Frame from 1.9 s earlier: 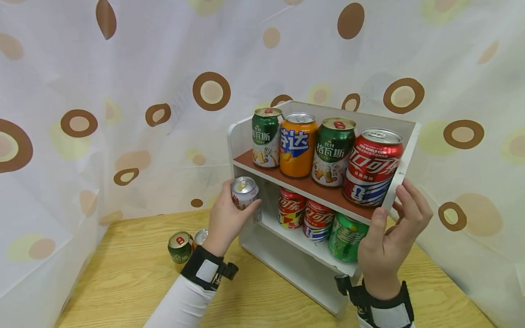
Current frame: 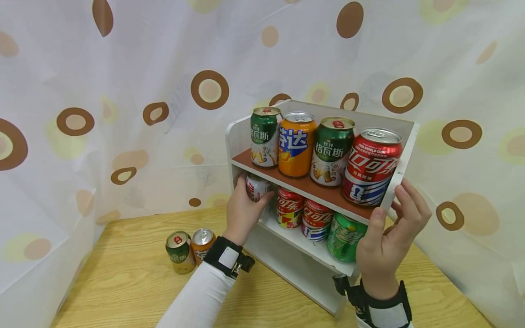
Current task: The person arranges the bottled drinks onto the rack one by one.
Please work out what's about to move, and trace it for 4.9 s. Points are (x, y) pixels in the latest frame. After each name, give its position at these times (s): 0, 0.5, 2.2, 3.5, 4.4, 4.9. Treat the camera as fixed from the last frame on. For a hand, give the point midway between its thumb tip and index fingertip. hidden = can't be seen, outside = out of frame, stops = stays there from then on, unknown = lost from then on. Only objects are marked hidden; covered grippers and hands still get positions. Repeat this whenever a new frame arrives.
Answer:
left hand: (268, 181) (266, 183) (267, 194) (238, 217) (187, 236) (187, 245)

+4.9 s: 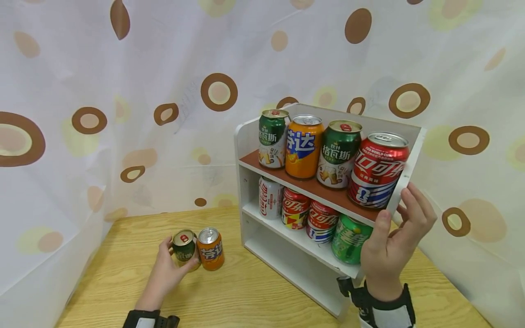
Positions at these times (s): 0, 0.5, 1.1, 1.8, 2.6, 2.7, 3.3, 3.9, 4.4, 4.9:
green and gold kvass can: (185, 250) (185, 249) (186, 249) (178, 249) (184, 235) (188, 236) (219, 244) (248, 248) (263, 250) (268, 251)
left hand: (193, 244) (196, 247) (196, 245) (189, 244) (196, 230) (201, 230) (231, 239) (260, 246) (273, 248) (277, 247)

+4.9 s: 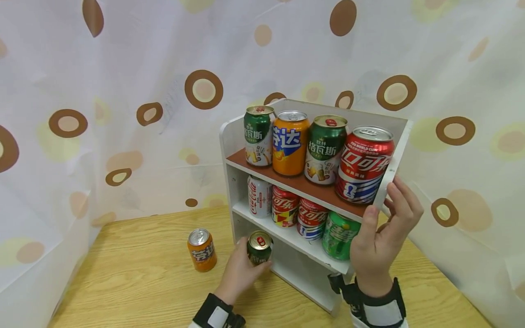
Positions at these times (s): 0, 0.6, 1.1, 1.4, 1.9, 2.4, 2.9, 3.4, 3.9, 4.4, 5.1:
green and gold kvass can: (260, 250) (261, 249) (264, 246) (264, 245) (266, 244) (266, 244) (267, 244) (268, 246) (278, 252) (294, 260) (308, 267)
left hand: (269, 246) (270, 244) (273, 240) (274, 239) (275, 237) (275, 237) (271, 240) (274, 240) (283, 243) (298, 250) (313, 257)

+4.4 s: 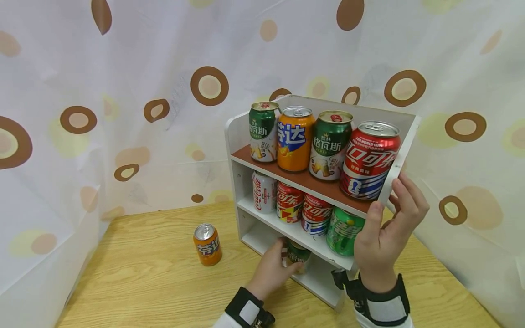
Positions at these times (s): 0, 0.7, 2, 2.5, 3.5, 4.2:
green and gold kvass can: (298, 256) (312, 264) (327, 274) stops
left hand: (302, 246) (317, 254) (332, 261) (334, 261) (287, 249) (230, 222)

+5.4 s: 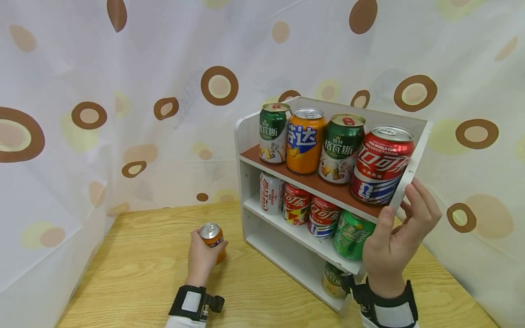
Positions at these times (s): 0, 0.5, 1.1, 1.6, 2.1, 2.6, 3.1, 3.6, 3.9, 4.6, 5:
orange Fanta can: (212, 243) (213, 243) (217, 243) (236, 240) (259, 242) (270, 246) (274, 245) stops
left hand: (223, 233) (223, 233) (227, 234) (247, 232) (268, 234) (280, 237) (284, 236) stops

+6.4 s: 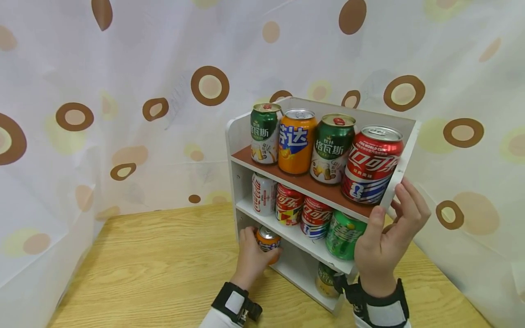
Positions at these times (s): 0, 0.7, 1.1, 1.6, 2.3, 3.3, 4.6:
orange Fanta can: (268, 244) (268, 245) (269, 245) (272, 245) (272, 245) (287, 253) (305, 261)
left hand: (276, 235) (273, 234) (274, 236) (276, 236) (274, 244) (291, 248) (306, 254)

